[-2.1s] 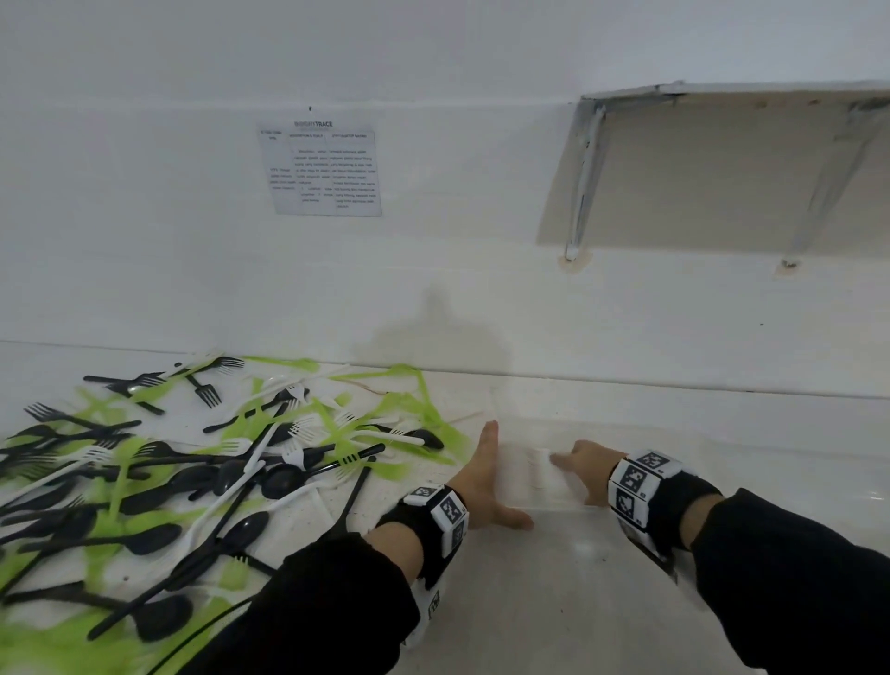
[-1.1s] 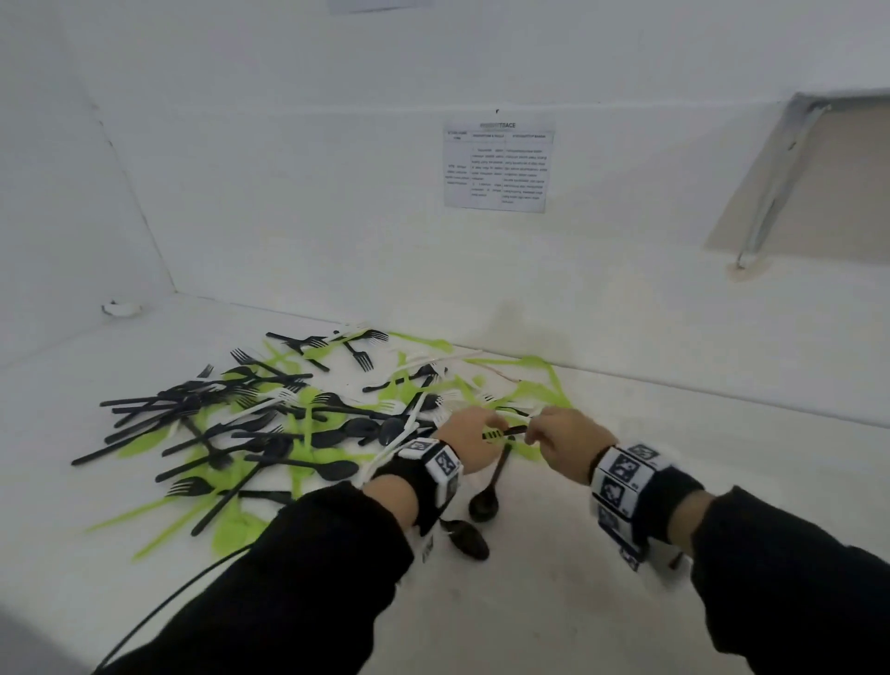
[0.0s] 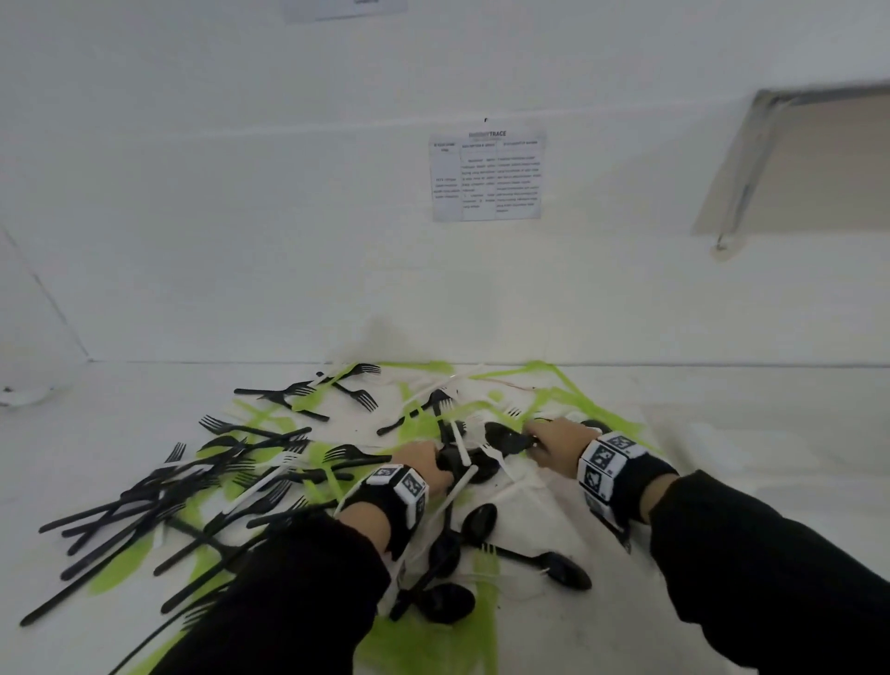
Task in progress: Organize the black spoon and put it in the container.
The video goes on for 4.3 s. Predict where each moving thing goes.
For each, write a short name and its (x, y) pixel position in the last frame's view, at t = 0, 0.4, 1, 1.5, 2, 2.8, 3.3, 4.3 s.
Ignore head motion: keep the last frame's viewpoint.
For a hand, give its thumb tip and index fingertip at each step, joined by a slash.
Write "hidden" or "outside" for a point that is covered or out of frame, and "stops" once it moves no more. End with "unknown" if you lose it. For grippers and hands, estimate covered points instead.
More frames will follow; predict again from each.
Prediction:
bunch of black plastic spoons: (452, 457) (440, 429) (428, 448) (399, 468) (414, 437) (375, 448) (331, 456) (319, 465)
black plastic spoon: (509, 438) (500, 403) (455, 384) (448, 367) (404, 394) hidden hidden hidden
left hand: (447, 471)/(432, 460) (424, 441)/(415, 434) (420, 479)/(408, 480) (367, 457)/(388, 461) (391, 440)/(389, 422) (377, 436)/(378, 424) (332, 446)/(336, 434) (314, 444)/(326, 438)
right hand: (528, 446)/(529, 441) (510, 416)/(511, 412) (450, 409)/(461, 400) (444, 383)/(441, 391) (402, 426)/(409, 416) (384, 437)/(375, 429) (336, 450)/(337, 430) (316, 461)/(332, 470)

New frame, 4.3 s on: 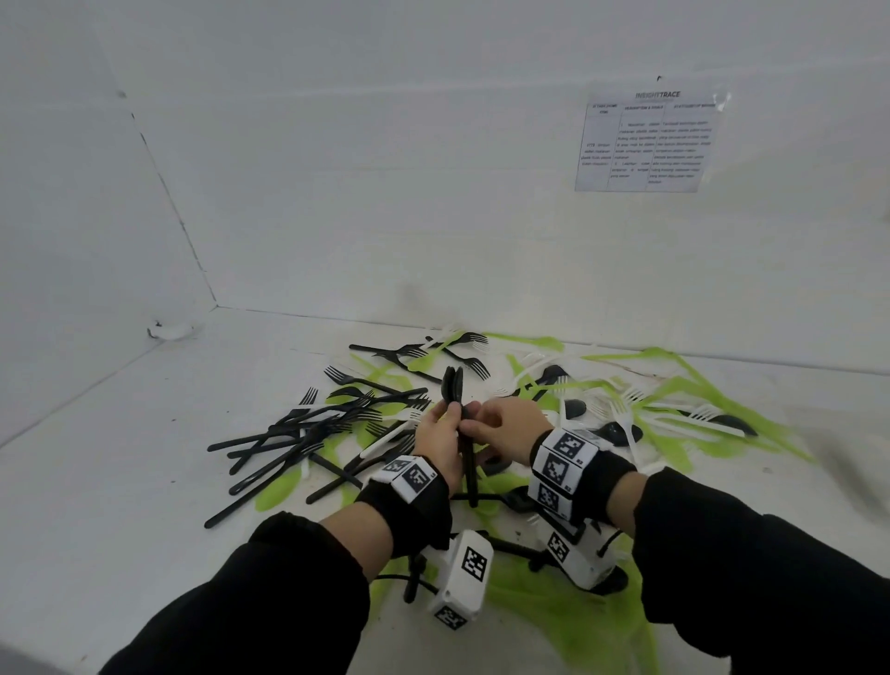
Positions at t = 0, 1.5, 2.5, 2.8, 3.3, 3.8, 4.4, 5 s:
bunch of black plastic spoons: (460, 425) (430, 430) (429, 433) (427, 432) (465, 410) (502, 430) (521, 445) (510, 455)
black plastic spoon: hidden (484, 390) (486, 367) (483, 373) (486, 379) (525, 397) (530, 416) (531, 406)
left hand: (453, 404)/(461, 400) (433, 412)/(439, 419) (432, 415)/(436, 421) (430, 416)/(437, 420) (464, 401)/(477, 402) (496, 418)/(520, 422) (518, 430)/(543, 442) (516, 437)/(532, 445)
right hand: (462, 421)/(479, 431) (503, 398)/(503, 393) (499, 379)/(504, 376) (502, 393)/(505, 385) (466, 405)/(483, 406) (505, 422)/(520, 429) (534, 443)/(534, 448) (546, 428)/(549, 421)

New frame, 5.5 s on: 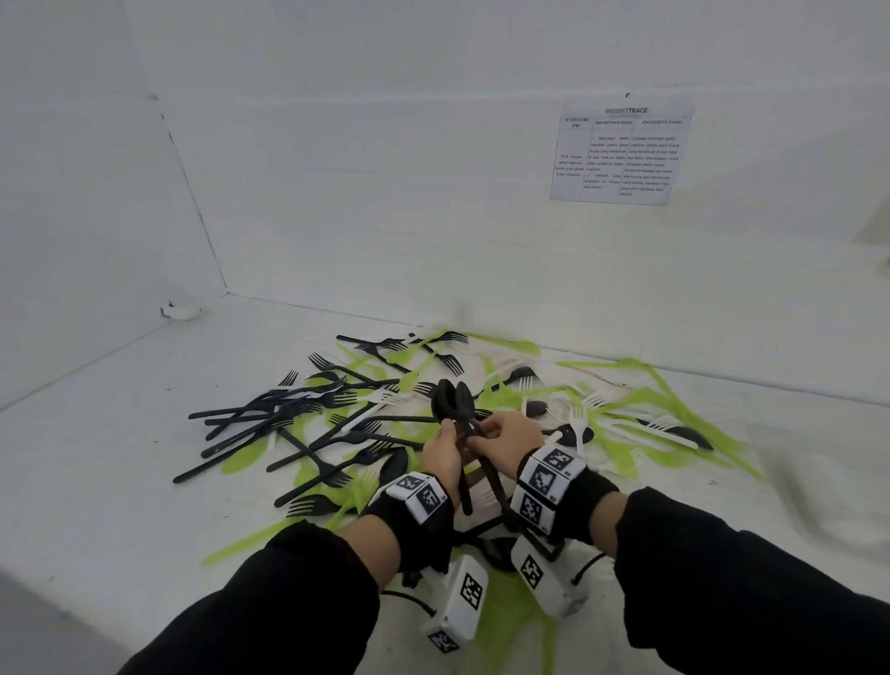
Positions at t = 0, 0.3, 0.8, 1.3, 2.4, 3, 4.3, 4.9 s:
bunch of black plastic spoons: (456, 434) (457, 439) (420, 429) (343, 421) (286, 411) (335, 403) (410, 419) (413, 434)
black plastic spoon: hidden hidden hidden (378, 489) (344, 459) (342, 377) hidden hidden
black plastic spoon: hidden hidden hidden hidden hidden hidden (477, 514) (482, 489)
left hand: (446, 422)/(473, 432) (442, 427)/(469, 432) (415, 413)/(437, 414) (349, 398)/(358, 413) (288, 388)/(300, 396) (339, 394)/(354, 394) (417, 404)/(423, 409) (418, 416)/(427, 420)
right hand: (467, 435)/(473, 433) (453, 441)/(458, 439) (413, 433)/(419, 452) (387, 478)/(379, 474) (366, 470)/(370, 455) (337, 399)/(337, 403) (500, 490)/(479, 493) (527, 471)/(503, 472)

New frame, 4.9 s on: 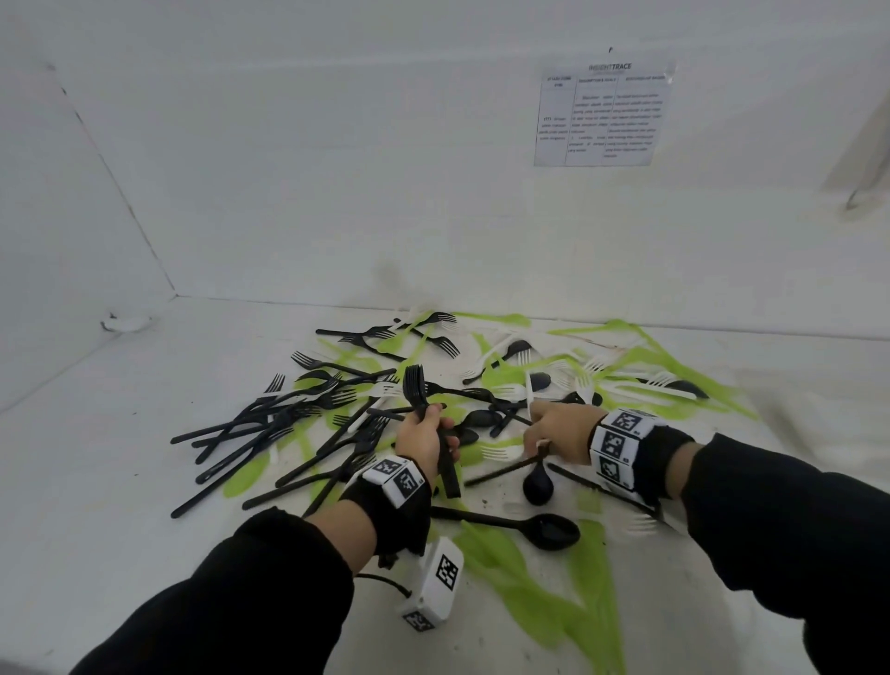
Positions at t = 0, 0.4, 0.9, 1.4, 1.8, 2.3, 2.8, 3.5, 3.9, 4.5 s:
bunch of black plastic spoons: (432, 425) (438, 425) (441, 431) (425, 444) (432, 446) (427, 448) (423, 443) (440, 430) (513, 458) (527, 456)
black plastic spoon: (508, 469) (513, 485) (523, 379) (521, 433) (542, 424) (584, 467) (554, 429) (557, 372) (528, 367) (530, 372)
black plastic spoon: (538, 476) (538, 476) (538, 476) (531, 451) hidden hidden hidden hidden hidden hidden
black plastic spoon: (526, 526) (526, 526) (526, 526) (526, 526) (526, 526) (526, 526) (526, 526) (527, 386) hidden hidden
left hand: (433, 406)/(445, 408) (438, 405)/(451, 410) (443, 412)/(456, 418) (422, 424)/(438, 429) (430, 429)/(445, 433) (425, 428)/(442, 432) (422, 425)/(439, 430) (438, 405)/(455, 415) (514, 424)/(534, 440) (520, 418)/(553, 436)
right hand: (551, 445)/(525, 449) (511, 449)/(547, 454) (541, 392)/(534, 374) (542, 450)/(529, 433) (559, 430)/(548, 420) (588, 462)/(567, 457) (549, 462)/(554, 458) (575, 392)/(563, 380) (538, 383)/(528, 370) (527, 412)/(531, 378)

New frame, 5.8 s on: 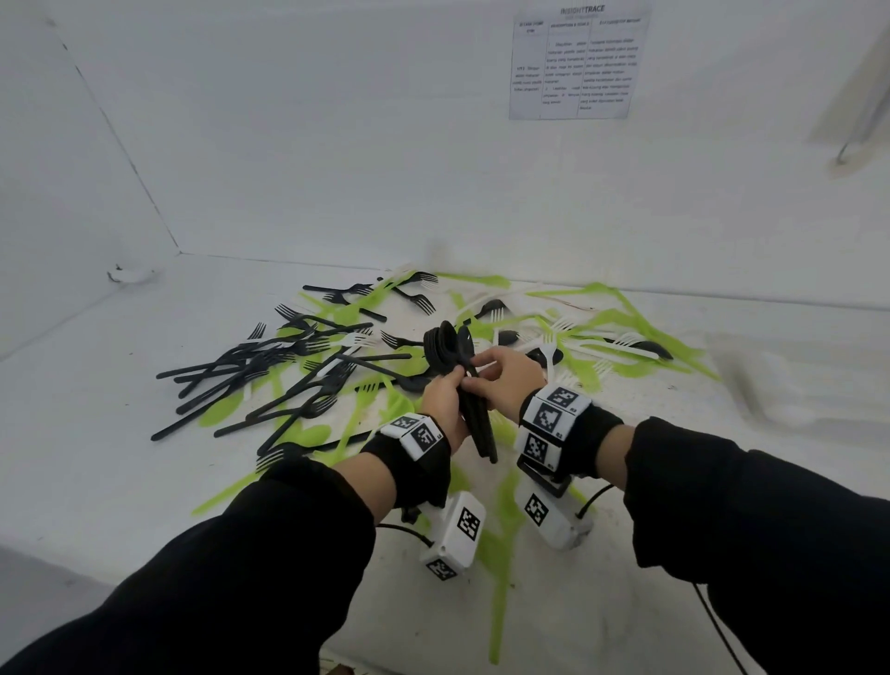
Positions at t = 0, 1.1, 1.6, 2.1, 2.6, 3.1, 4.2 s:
bunch of black plastic spoons: (463, 383) (441, 380) (437, 384) (432, 386) (451, 374) stops
black plastic spoon: hidden (507, 366) (521, 325) (489, 339) (448, 333) (445, 336) hidden
left hand: (457, 369)/(473, 369) (443, 360)/(454, 370) (440, 365)/(449, 373) (435, 367)/(442, 374) (448, 359)/(463, 363) (452, 367)/(466, 364) (453, 368)/(463, 366)
right hand: (460, 379)/(470, 363) (505, 380)/(490, 381) (528, 350)/(534, 337) (490, 360)/(503, 370) (450, 371)/(459, 360) (457, 363)/(449, 363) (455, 370)/(453, 376)

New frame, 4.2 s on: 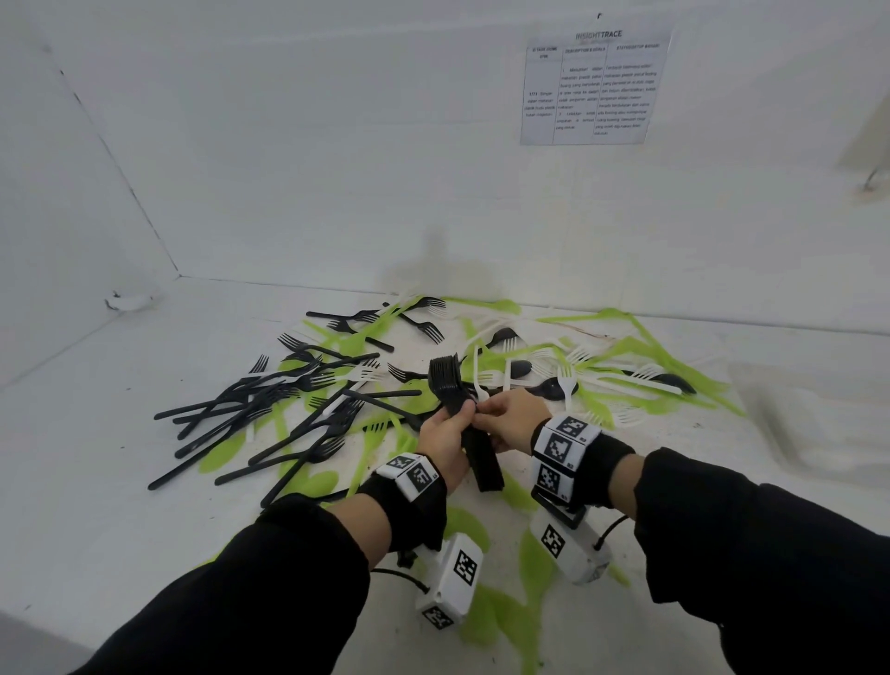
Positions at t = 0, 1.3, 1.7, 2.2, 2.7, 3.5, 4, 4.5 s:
bunch of black plastic spoons: (463, 418) (439, 418) (437, 422) (438, 423) (461, 415) (443, 409) (423, 420) (426, 422)
black plastic spoon: (520, 369) hidden (497, 334) (508, 277) (454, 343) hidden hidden hidden
black plastic spoon: hidden hidden hidden (491, 337) (491, 337) (491, 337) (476, 353) (463, 368)
left hand: (467, 409)/(478, 407) (446, 407)/(448, 403) (447, 412)/(449, 408) (450, 410)/(451, 412) (463, 398)/(485, 403) (450, 397)/(454, 398) (439, 411)/(437, 412) (442, 412)/(436, 412)
right hand: (470, 413)/(467, 417) (512, 357)/(525, 356) (493, 360)/(507, 345) (517, 300)/(522, 295) (461, 378)/(460, 384) (459, 401)/(449, 407) (460, 369)/(445, 363) (475, 368)/(483, 359)

